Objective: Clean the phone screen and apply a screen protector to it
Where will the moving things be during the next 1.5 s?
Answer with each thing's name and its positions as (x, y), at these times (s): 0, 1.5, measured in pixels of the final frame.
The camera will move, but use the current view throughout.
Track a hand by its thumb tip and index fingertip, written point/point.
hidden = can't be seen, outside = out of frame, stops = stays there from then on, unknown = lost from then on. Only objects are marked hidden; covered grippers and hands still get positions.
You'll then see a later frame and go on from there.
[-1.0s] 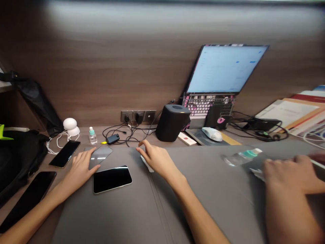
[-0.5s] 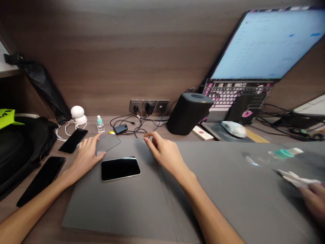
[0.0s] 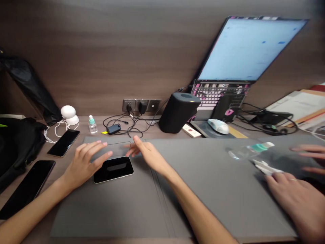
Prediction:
clear glass screen protector: (114, 150) (116, 162)
left hand: (99, 158)/(110, 153) (99, 147)/(108, 147)
right hand: (133, 136)/(124, 151) (131, 167)/(123, 150)

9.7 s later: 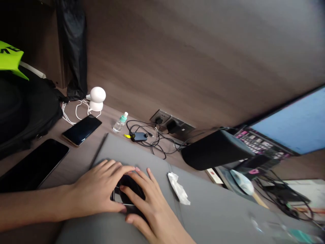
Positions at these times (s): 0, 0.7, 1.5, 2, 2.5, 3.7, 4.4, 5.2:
clear glass screen protector: (127, 190) (132, 189) (135, 181) stops
crumpled white cleaning wipe: (179, 188) (179, 188) (179, 188) (166, 175) (152, 184) (126, 180) (120, 175) (159, 160)
left hand: (125, 204)/(135, 171) (122, 203)/(131, 167) (117, 196)/(130, 169) (114, 188)/(128, 167) (115, 187)/(128, 167) (119, 188)/(129, 168) (109, 170)/(128, 157) (123, 185)/(131, 166)
right hand: (123, 224)/(120, 188) (145, 203)/(137, 187) (180, 229)/(173, 209) (176, 183)/(167, 173) (168, 197)/(154, 185) (140, 195)/(129, 188) (132, 190)/(124, 185) (170, 163)/(165, 163)

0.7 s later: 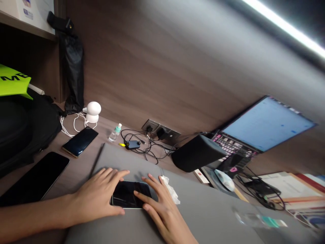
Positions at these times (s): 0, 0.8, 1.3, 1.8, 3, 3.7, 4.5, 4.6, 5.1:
clear glass screen protector: (131, 195) (133, 187) stops
crumpled white cleaning wipe: (171, 190) (171, 190) (160, 180) (148, 189) (124, 188) (118, 183) (153, 166) stops
left hand: (122, 209)/(129, 174) (117, 203)/(128, 176) (114, 196)/(126, 175) (114, 194)/(126, 175) (118, 195)/(127, 175) (108, 178)/(125, 165) (122, 192)/(128, 173) (122, 192)/(127, 176) (121, 192)/(132, 185)
right hand: (143, 207)/(134, 192) (175, 229)/(167, 210) (168, 186)/(161, 177) (161, 198)/(149, 188) (137, 200)/(127, 193) (130, 196)/(123, 191) (162, 168)/(158, 168) stops

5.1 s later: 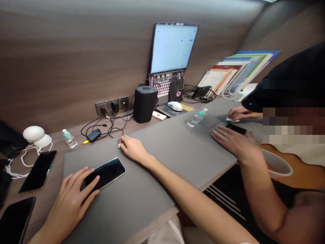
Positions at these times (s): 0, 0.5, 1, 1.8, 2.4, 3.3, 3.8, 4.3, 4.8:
clear glass screen protector: (104, 174) (104, 174) (104, 174) (107, 174) (105, 173) (82, 159) (83, 158) (82, 156) (78, 158)
crumpled white cleaning wipe: (120, 145) (120, 145) (120, 144) (120, 145) (121, 145) (121, 154) (117, 161) (116, 164) (106, 168)
left hand: (94, 189)/(100, 177) (91, 191)/(100, 175) (91, 190)/(101, 175) (91, 190)/(103, 175) (86, 183)/(94, 173) (66, 164)/(75, 159) (71, 167)/(66, 154) (72, 170)/(68, 155) (75, 176)/(76, 163)
right hand: (122, 143)/(121, 145) (122, 143)/(121, 145) (122, 142)/(120, 145) (123, 143)/(121, 145) (124, 143)/(121, 145) (123, 154)/(116, 155) (117, 160)/(116, 164) (116, 161)/(115, 165) (106, 166)/(109, 171)

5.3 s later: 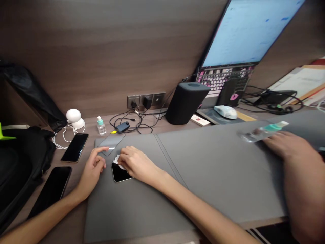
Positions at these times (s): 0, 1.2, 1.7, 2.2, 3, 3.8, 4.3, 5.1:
crumpled white cleaning wipe: (119, 161) (139, 171) (148, 168) (162, 153) (148, 156) (159, 169) (144, 160) (140, 165)
left hand: (105, 159)/(107, 150) (107, 159)/(109, 155) (108, 159)/(111, 156) (107, 160)/(110, 155) (107, 158)/(109, 153) (107, 160)/(108, 153) (105, 158)/(107, 151) (108, 161)/(110, 154)
right hand: (123, 161)/(122, 166) (149, 176)/(144, 178) (153, 169)/(154, 176) (161, 150)/(159, 154) (153, 157)/(146, 159) (160, 167)/(153, 165) (146, 163)/(142, 161) (142, 166)/(138, 166)

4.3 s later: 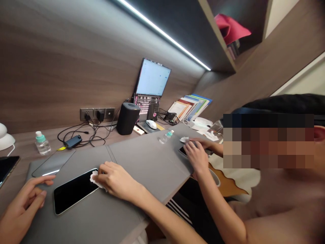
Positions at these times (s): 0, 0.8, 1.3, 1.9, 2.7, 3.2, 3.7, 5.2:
clear glass screen protector: (54, 163) (54, 163) (54, 163) (54, 163) (54, 162) (54, 162) (61, 156) (111, 203)
crumpled white cleaning wipe: (95, 178) (91, 185) (85, 181) (102, 155) (104, 157) (108, 160) (111, 159) (130, 168)
left hand: (46, 189)/(50, 178) (48, 193)/(53, 182) (47, 192)/(55, 184) (50, 193)/(51, 184) unknown
right hand: (97, 181)/(93, 180) (92, 186)/(89, 187) (90, 184)/(84, 183) (102, 156)/(100, 155) (104, 152)/(106, 152) (111, 151)/(104, 150) (112, 150)/(104, 150) (135, 171)/(127, 170)

